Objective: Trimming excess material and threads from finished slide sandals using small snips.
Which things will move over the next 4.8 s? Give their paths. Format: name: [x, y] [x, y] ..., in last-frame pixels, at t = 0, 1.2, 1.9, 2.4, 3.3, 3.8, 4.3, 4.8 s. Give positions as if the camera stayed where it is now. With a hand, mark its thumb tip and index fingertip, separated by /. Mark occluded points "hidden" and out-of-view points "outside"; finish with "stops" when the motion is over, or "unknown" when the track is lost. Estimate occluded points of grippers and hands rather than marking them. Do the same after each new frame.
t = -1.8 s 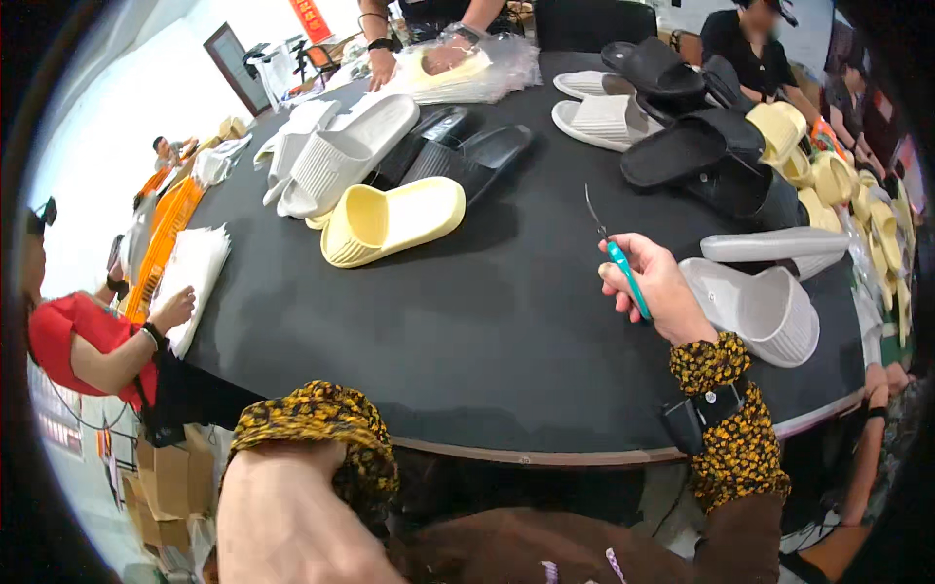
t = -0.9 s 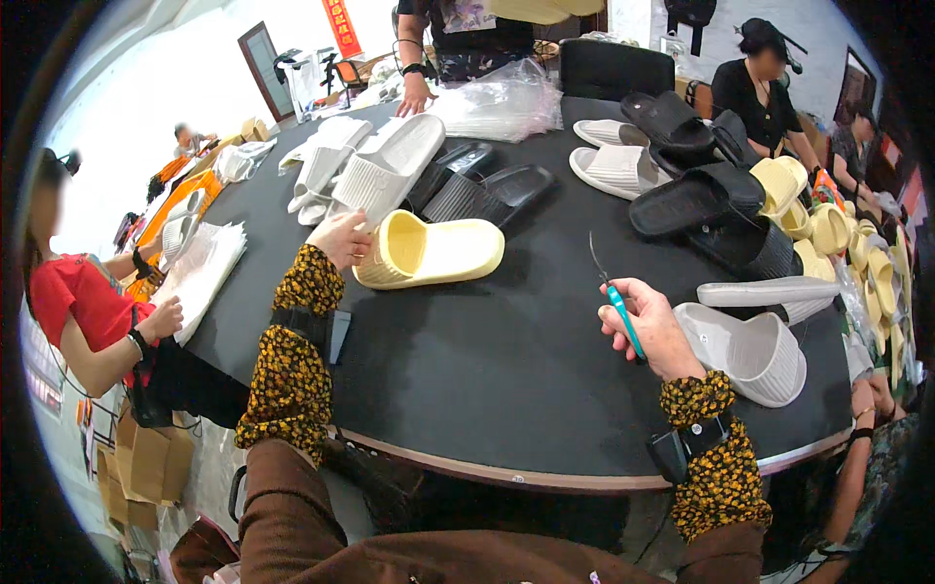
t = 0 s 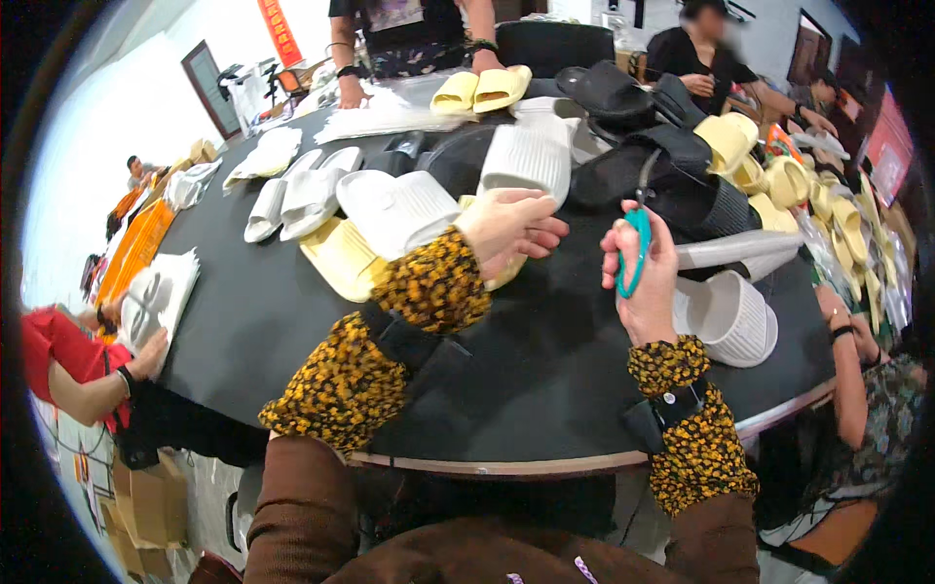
teal-handled snips: [638, 226] [545, 291] [541, 296] [548, 286] [566, 296] [575, 301] [570, 285] [568, 276]
pair of light gray slide sandals: [465, 185] [515, 208] [515, 208] [515, 208] [515, 208] hidden hidden hidden
left hand: [541, 198]/[544, 202] [466, 235]/[464, 231] [475, 233]/[479, 233] [483, 244]/[485, 245] [469, 282]/[479, 275] [232, 349]/[247, 336] [215, 423]/[217, 423] [185, 359]/[176, 344]
right hand: [614, 222]/[619, 206] [533, 307]/[521, 287] [535, 312]/[517, 296] [538, 303]/[520, 290] [543, 264]/[546, 273] [535, 266]/[534, 263] [544, 264]/[543, 255] [553, 267]/[541, 259]

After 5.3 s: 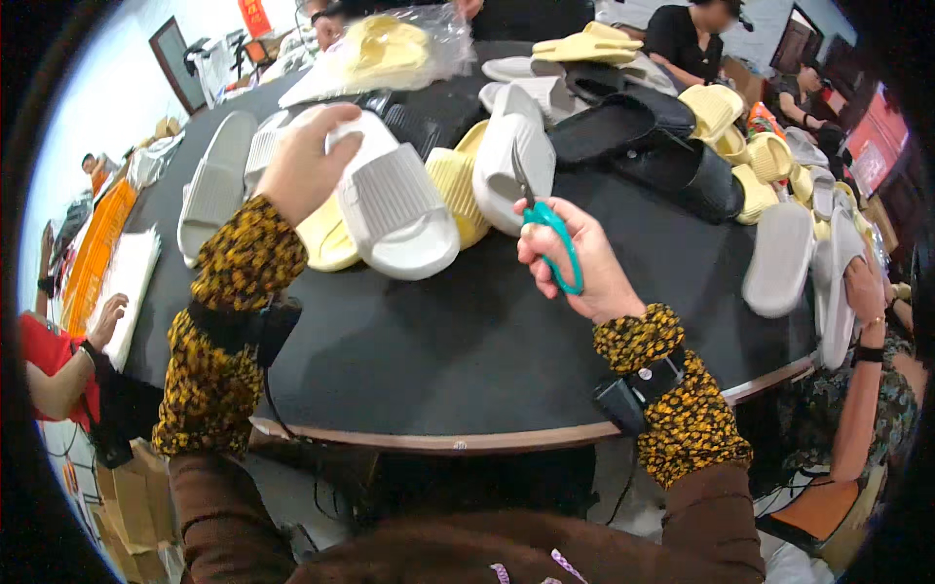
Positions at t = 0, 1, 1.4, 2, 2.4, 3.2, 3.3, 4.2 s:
teal-handled snips: [542, 219] [565, 196] [558, 196] [539, 213] [525, 227] [529, 222] [537, 216] [547, 201]
pair of light gray slide sandals: [402, 190] [475, 167] [457, 186] [420, 139] [427, 136] [440, 146] [446, 149] [469, 150]
left hand: [353, 139]/[350, 120] [499, 150]/[505, 124] [465, 178]/[455, 149] [405, 138]/[392, 120] [398, 130]/[387, 110] [414, 146]/[403, 124] [420, 147]/[409, 126] [456, 157]/[454, 148]
right hand: [528, 228]/[518, 213] [552, 195]/[545, 187] [546, 198]/[541, 186] [519, 226]/[536, 185] [511, 250]/[526, 212] [523, 233]/[533, 204] [527, 228]/[541, 196] [543, 220]/[558, 184]

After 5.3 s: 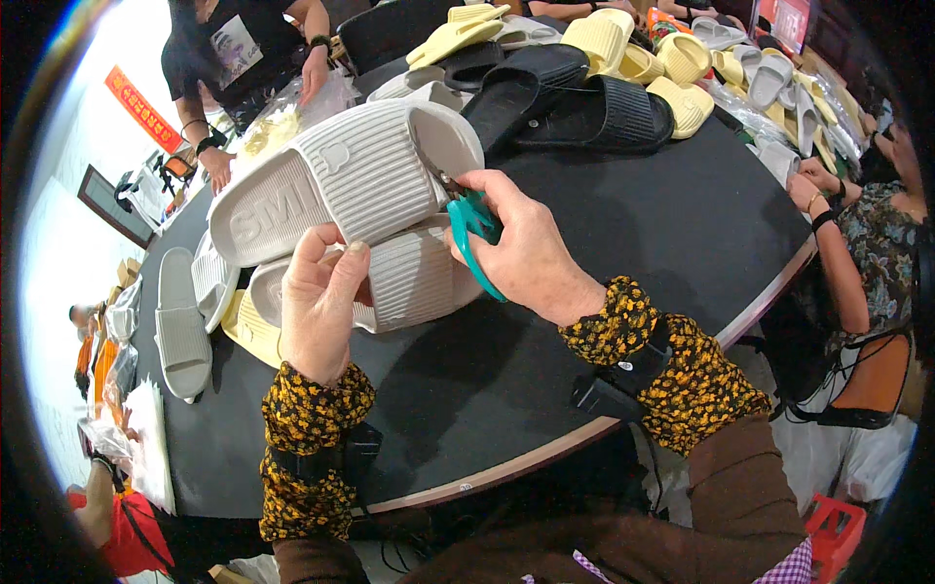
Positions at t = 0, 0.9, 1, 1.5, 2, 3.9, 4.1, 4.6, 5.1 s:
teal-handled snips: [463, 213] [480, 187] [487, 182] [489, 140] [527, 120] [551, 144] [555, 146] [520, 172] [529, 179]
pair of light gray slide sandals: [368, 216] [368, 224] [365, 232] [467, 260] [481, 242] [285, 362] [289, 360] [291, 361] [320, 189]
left hand: [357, 246]/[356, 234] [360, 254]/[348, 229] [360, 260]/[346, 231] [315, 269]/[311, 219] [267, 331]/[284, 294] [245, 330]/[252, 299] [249, 327]/[255, 299] [237, 349]/[243, 319] [211, 303]/[218, 272]
right hand: [452, 235]/[463, 184] [461, 205]/[475, 164] [466, 197]/[482, 160] [468, 160]/[491, 125] [507, 135]/[514, 117] [539, 154]/[523, 135] [541, 154]/[527, 136] [505, 188]/[489, 162] [510, 170]/[504, 178]

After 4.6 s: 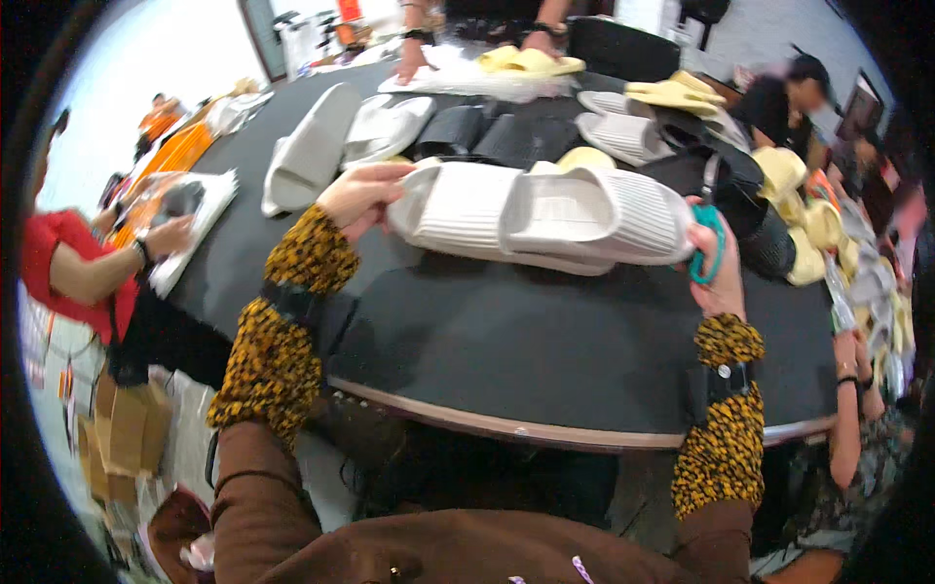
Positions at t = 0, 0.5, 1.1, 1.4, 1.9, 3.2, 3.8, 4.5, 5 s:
teal-handled snips: [707, 223] [703, 233] [670, 236] [661, 276] [676, 241] [724, 213] [796, 235] [721, 219] [732, 220]
pair of light gray slide sandals: [538, 216] [572, 131] [812, 154] [834, 257] [805, 347] [805, 347] [805, 347] hidden hidden
pair of yellow slide sandals: [584, 161] [584, 161] [584, 161] [584, 161] [584, 161] [640, 252] [710, 276] [743, 298] [752, 313]
left hand: [399, 189]/[417, 172] [400, 139]/[419, 124] [660, 94]/[664, 92] [753, 225]/[760, 208] [641, 180]/[637, 165] [602, 225]/[596, 218] [717, 220]/[729, 219] [640, 228]/[634, 207] [592, 160]/[591, 144]
right hand: [696, 226]/[689, 203] [698, 218]/[686, 221] [665, 220]/[655, 230] [672, 228]/[659, 225] [667, 228]/[660, 234] [713, 207]/[709, 191] [801, 220]/[785, 199] [716, 215]/[711, 202] [725, 210]/[716, 202]

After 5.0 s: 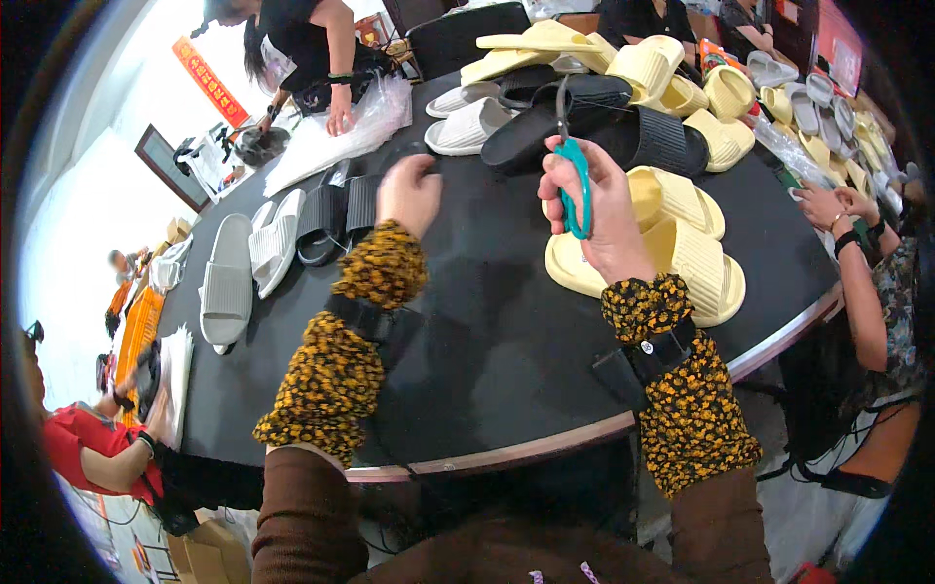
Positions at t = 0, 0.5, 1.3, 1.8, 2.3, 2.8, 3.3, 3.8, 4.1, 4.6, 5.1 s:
teal-handled snips: [570, 161] [543, 186] [538, 194] [534, 202] [527, 198] [479, 236] [486, 225] [485, 238] [488, 238] [487, 241] [476, 245]
pair of black slide sandals: [348, 209] [360, 205] [447, 280] [444, 287] [385, 231] [350, 218] [401, 274] [409, 277] [409, 277] [402, 272] [383, 258]
left hand: [429, 178]/[424, 163] [354, 252]/[352, 244] [413, 261]/[411, 251] [443, 255]/[446, 245] [380, 218]/[384, 205] [355, 220]/[348, 198] [374, 253]/[392, 252] [327, 258]/[334, 240] [365, 267]/[372, 256] [392, 268]/[378, 262] [357, 259]/[353, 257]
right hand: [548, 159]/[547, 151] [526, 189]/[525, 181] [520, 200]/[519, 191] [517, 211]/[516, 199] [514, 212]/[510, 193] [468, 260]/[472, 220] [466, 249]/[474, 222] [474, 254]/[473, 226] [473, 255]/[476, 226] [469, 262]/[477, 233] [461, 266]/[464, 224]

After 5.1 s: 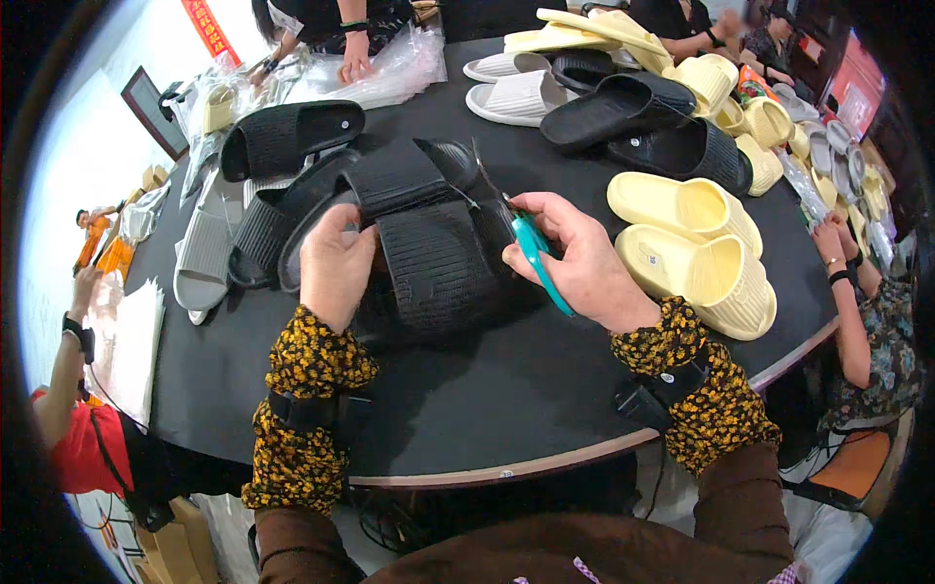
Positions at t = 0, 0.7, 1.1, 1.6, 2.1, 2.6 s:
teal-handled snips: [523, 234] [514, 242] [514, 249] [509, 255] stops
pair of black slide sandals: [413, 234] [380, 203] [377, 197] [372, 192] [379, 187] [377, 184]
left hand: [376, 228]/[369, 224] [355, 209]/[343, 199] [340, 203]/[328, 197] [330, 209]/[317, 199] [335, 202]/[323, 200] [339, 208]/[321, 199]
right hand: [506, 255]/[510, 208] [507, 265]/[511, 225] [514, 269]/[517, 235] [509, 274]/[509, 241] [510, 272]/[509, 237] [505, 278]/[506, 241]

